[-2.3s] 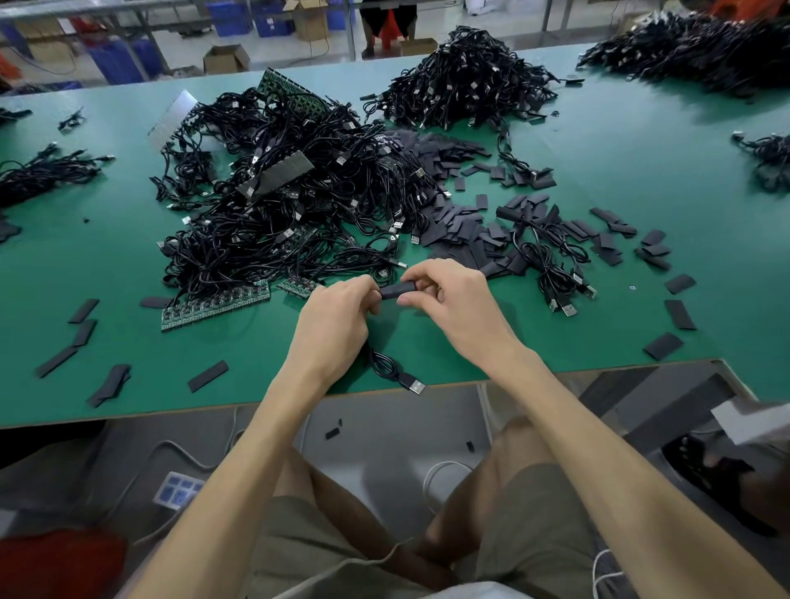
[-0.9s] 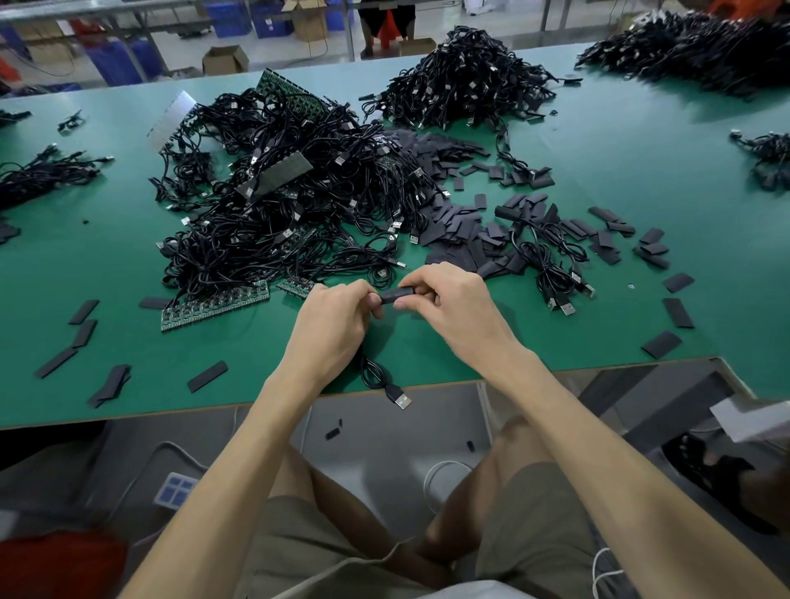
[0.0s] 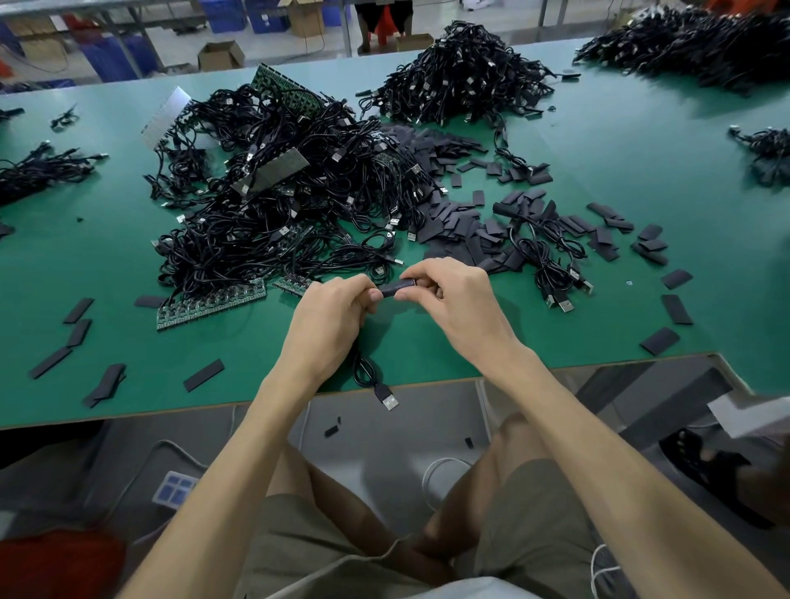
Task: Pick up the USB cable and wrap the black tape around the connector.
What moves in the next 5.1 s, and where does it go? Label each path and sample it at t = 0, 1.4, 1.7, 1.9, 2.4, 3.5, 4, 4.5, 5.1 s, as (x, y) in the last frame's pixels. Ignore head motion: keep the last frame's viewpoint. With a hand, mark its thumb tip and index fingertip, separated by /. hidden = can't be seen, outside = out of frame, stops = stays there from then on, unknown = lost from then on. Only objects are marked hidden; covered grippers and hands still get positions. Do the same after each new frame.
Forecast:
coiled black USB cable: (364, 367) (455, 279) (552, 277) stops
flat black sleeve: (396, 287) (492, 158) hidden hidden hidden hidden hidden hidden hidden
black USB cable with circuit board: (295, 285) (295, 285) (295, 285) (295, 285) hidden (376, 287) (370, 291) (381, 288) (380, 282)
left hand: (361, 291)/(368, 309) (463, 204)/(463, 239) (525, 183)/(519, 215) (476, 209)/(485, 212) (335, 270)/(344, 255) (383, 293)/(380, 287) (382, 296)/(377, 288) (390, 291)/(381, 295) (390, 286)/(389, 266)
right hand: (401, 291)/(406, 278) (428, 271)/(414, 301) (438, 285)/(436, 280) (431, 283)/(430, 288) (434, 276)/(445, 245) (402, 296)/(393, 272) (393, 298)/(404, 296) (402, 297)/(413, 298) (410, 273)/(420, 280)

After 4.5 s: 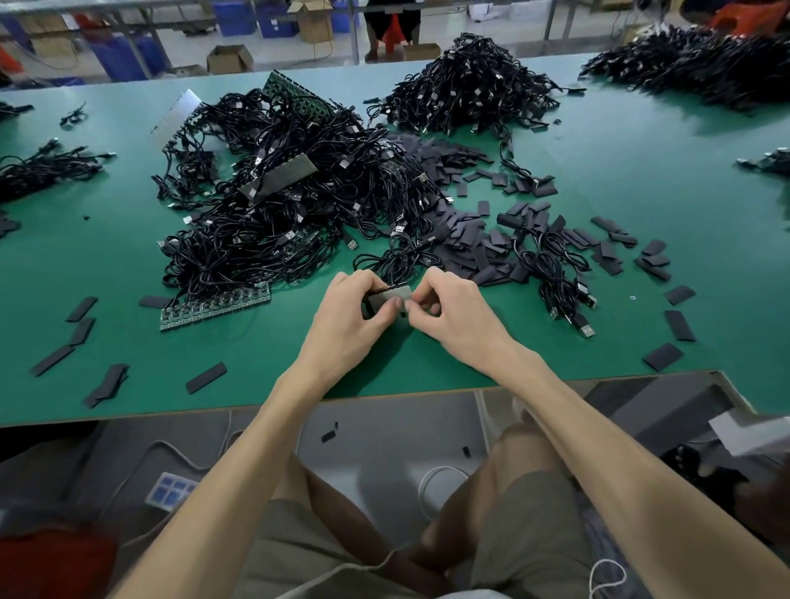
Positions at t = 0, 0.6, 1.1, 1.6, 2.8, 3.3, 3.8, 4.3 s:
coiled black USB cable: (397, 264) (401, 262) (406, 261) (405, 267) (380, 282) (340, 282) (405, 292) (405, 294)
black USB cable with circuit board: (386, 296) (386, 291) (393, 290) (405, 308) (421, 291) (394, 320) stops
left hand: (395, 299)/(386, 303) (396, 295)/(395, 275) (386, 292)/(388, 281) (412, 313)/(400, 304) (352, 270)/(358, 265) (295, 260)/(295, 256) (408, 302)/(402, 295) (408, 326)/(398, 294)
right hand: (407, 306)/(418, 307) (416, 282)/(426, 290) (428, 270)/(431, 276) (432, 267)/(434, 274) (421, 267)/(417, 268) (401, 304)/(391, 295) (417, 307)/(390, 266) (434, 263)/(416, 281)

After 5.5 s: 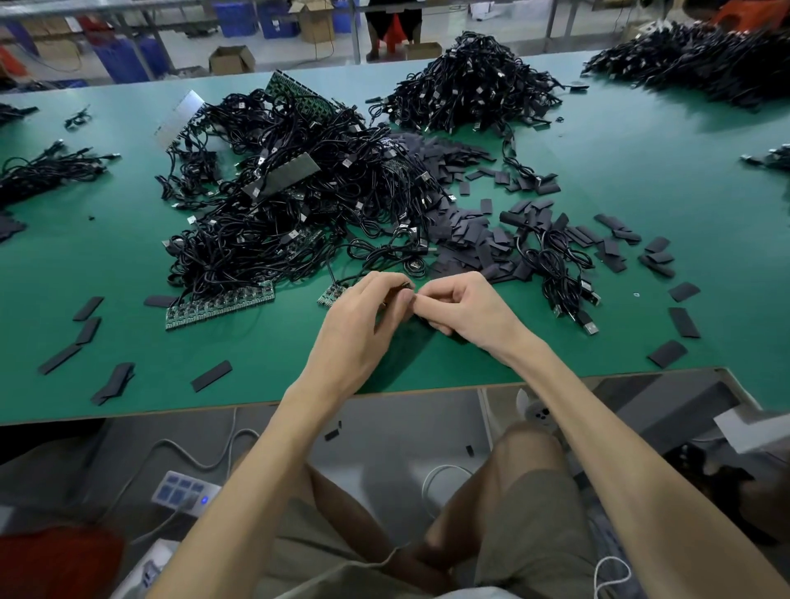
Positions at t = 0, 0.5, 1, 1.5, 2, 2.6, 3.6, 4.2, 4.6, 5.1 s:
coiled black USB cable: (405, 299) (395, 301) (398, 301) (402, 300) (405, 312) stops
flat black sleeve: hidden hidden hidden hidden (452, 276) (442, 280) (432, 286) stops
left hand: (405, 292)/(404, 286) (378, 273)/(384, 276) (394, 296)/(399, 283) (381, 283)/(391, 283) (385, 297)/(402, 294) (398, 296)/(419, 289) (399, 296)/(410, 287) stops
right hand: (410, 300)/(414, 321) (399, 313)/(404, 315) (408, 305)/(410, 310) (416, 282)/(414, 281) (446, 285)/(450, 262) (434, 275)/(438, 261) (420, 292)/(414, 277) (417, 290)/(413, 276) (418, 292)/(413, 281) (418, 297)/(409, 279)

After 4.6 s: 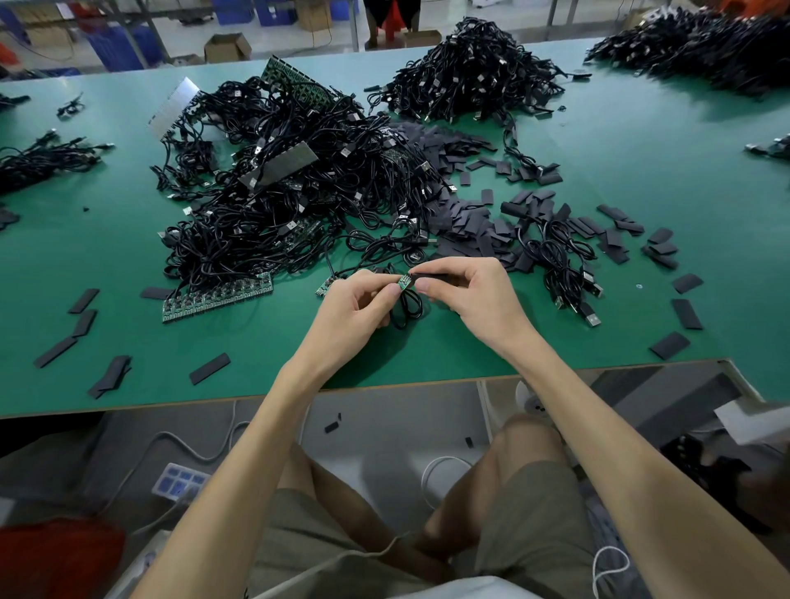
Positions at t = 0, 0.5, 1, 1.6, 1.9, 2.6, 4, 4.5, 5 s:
coiled black USB cable: (407, 308) (404, 308) (407, 310) (413, 308) (415, 304) (401, 300) (392, 296) stops
left hand: (395, 286)/(412, 278) (395, 289)/(410, 280) (403, 294)/(400, 294) (421, 305)/(411, 298) (412, 297)/(410, 298) (396, 289)/(397, 285) (390, 288)/(400, 282) (395, 285)/(396, 280) (392, 289)/(394, 288)
right hand: (418, 283)/(412, 272) (418, 288)/(409, 271) (418, 282)/(416, 268) (417, 279)/(417, 277) (424, 272)/(425, 268) (406, 292)/(414, 279) (413, 292)/(410, 289) (405, 293)/(409, 286) (400, 300)/(404, 286)

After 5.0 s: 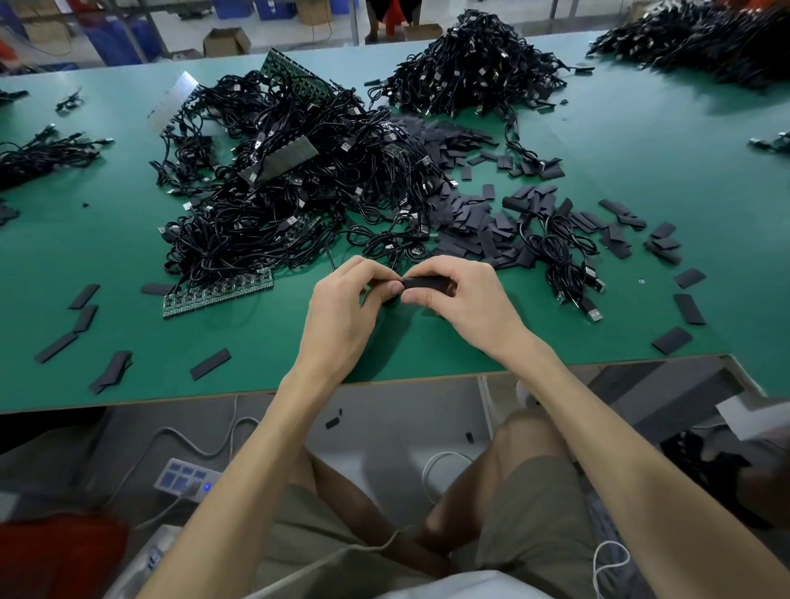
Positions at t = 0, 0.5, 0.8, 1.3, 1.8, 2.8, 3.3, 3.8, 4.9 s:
coiled black USB cable: (390, 296) (384, 293) (385, 295) (383, 295) (395, 278) (592, 245) stops
flat black sleeve: (425, 284) (413, 273) (410, 276) (404, 278) (434, 256) hidden hidden hidden hidden
coiled black USB cable: hidden hidden hidden hidden hidden (386, 243) (386, 243) (400, 244) (405, 248)
black USB cable with circuit board: (329, 283) (329, 283) (329, 283) (329, 283) (329, 283) (329, 283) (342, 278) (401, 279) (398, 281)
left hand: (393, 284)/(395, 283) (383, 278)/(385, 278) (381, 284)/(386, 281) (380, 282)/(386, 280) (394, 290)/(402, 281) (517, 204)/(523, 196) (365, 283)/(351, 258) (413, 292)/(410, 259) (409, 282)/(409, 279)
right hand: (401, 296)/(405, 282) (412, 284)/(414, 266) (411, 286)/(412, 271) (416, 273)/(409, 271) (454, 244)/(437, 242) (454, 280)/(446, 284) (433, 270)/(427, 258) (413, 297)/(406, 257) (418, 286)/(415, 282)

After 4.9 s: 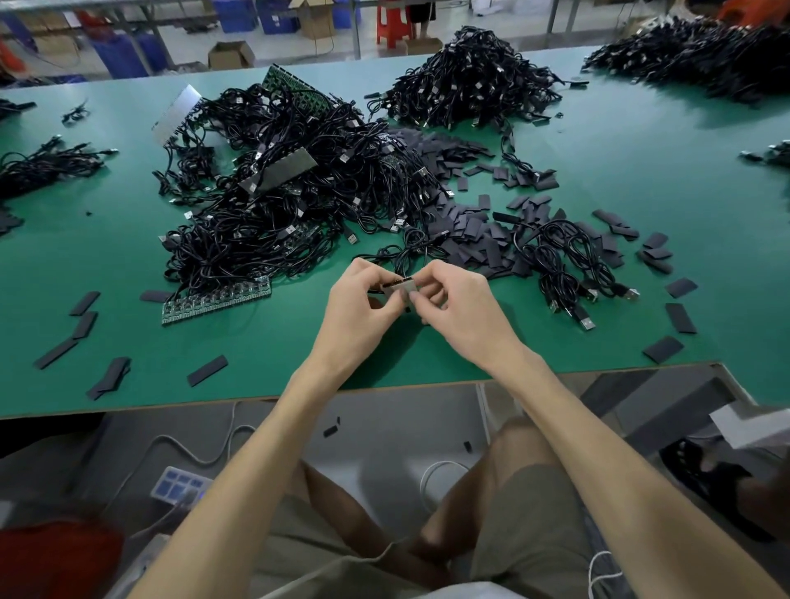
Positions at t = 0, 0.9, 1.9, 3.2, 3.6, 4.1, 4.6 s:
coiled black USB cable: (401, 257) (431, 253) (428, 307) (413, 313) stops
black USB cable with circuit board: (393, 289) (362, 277) (303, 287) stops
flat black sleeve: hidden hidden hidden (449, 291) (452, 291) (445, 275) (433, 280)
left hand: (404, 291)/(405, 288) (349, 271)/(351, 269) (423, 290)/(425, 274) (403, 272)/(404, 282) (412, 280)/(411, 282) (415, 284)/(410, 290) (411, 285)/(407, 287)
right hand: (413, 295)/(411, 290) (467, 246)/(466, 243) (454, 248)/(452, 255) (423, 292)/(440, 279) (430, 292)/(441, 273) (432, 271)/(440, 265) (444, 269)/(433, 258)

